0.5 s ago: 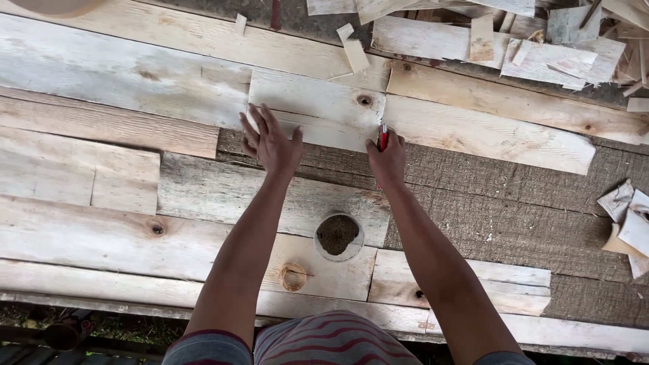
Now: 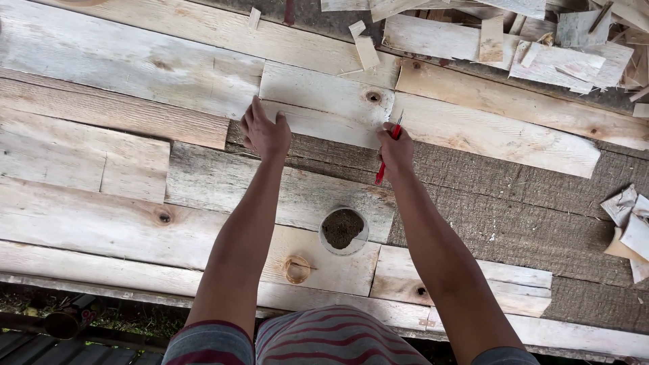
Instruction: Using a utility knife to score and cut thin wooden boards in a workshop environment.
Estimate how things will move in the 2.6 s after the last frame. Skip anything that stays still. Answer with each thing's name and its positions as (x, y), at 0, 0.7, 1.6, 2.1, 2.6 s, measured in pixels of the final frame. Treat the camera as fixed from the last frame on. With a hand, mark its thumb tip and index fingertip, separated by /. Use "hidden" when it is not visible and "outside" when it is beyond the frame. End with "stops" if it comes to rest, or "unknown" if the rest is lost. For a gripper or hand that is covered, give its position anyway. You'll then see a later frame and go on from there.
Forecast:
short pale wooden board with a knot: (326, 105) (326, 109) (459, 215) (452, 223) (455, 227)
red utility knife: (389, 148) (397, 152) (504, 256) stops
left hand: (283, 114)/(256, 98) (249, 85)/(250, 97) (411, 193)/(402, 210) (409, 215)/(397, 219) (415, 219)/(396, 219)
right hand: (378, 131)/(384, 126) (383, 137)/(390, 132) (498, 239)/(504, 235) stops

